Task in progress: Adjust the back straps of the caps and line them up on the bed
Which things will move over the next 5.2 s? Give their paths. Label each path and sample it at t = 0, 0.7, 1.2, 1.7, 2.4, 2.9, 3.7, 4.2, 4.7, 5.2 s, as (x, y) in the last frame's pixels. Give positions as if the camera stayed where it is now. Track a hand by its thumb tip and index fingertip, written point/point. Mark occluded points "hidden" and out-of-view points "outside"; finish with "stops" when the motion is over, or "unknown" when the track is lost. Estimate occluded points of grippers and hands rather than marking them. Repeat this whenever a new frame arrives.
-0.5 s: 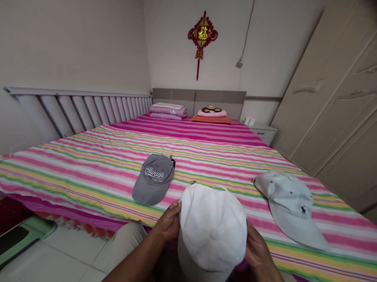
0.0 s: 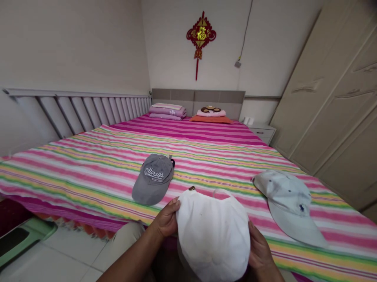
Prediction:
white baseball cap with brass buckle: (213, 237) (206, 245) (204, 251) (203, 253) (201, 257) (201, 258) stops
left hand: (182, 203)/(189, 199) (191, 202)/(190, 204) (198, 203)/(196, 204) (201, 206)/(201, 197) (201, 222)/(201, 206) (195, 210)/(197, 203) (197, 213)/(197, 203) (197, 214)/(198, 203) (199, 214)/(199, 203) (201, 217)/(201, 206)
right hand: (245, 220)/(238, 216) (239, 222)/(234, 225) (232, 207)/(226, 212) (215, 204)/(219, 213) (220, 209)/(223, 218) (217, 208)/(222, 217) (214, 210)/(220, 221) (214, 211)/(220, 221) (211, 211)/(214, 219) (207, 212)/(213, 222)

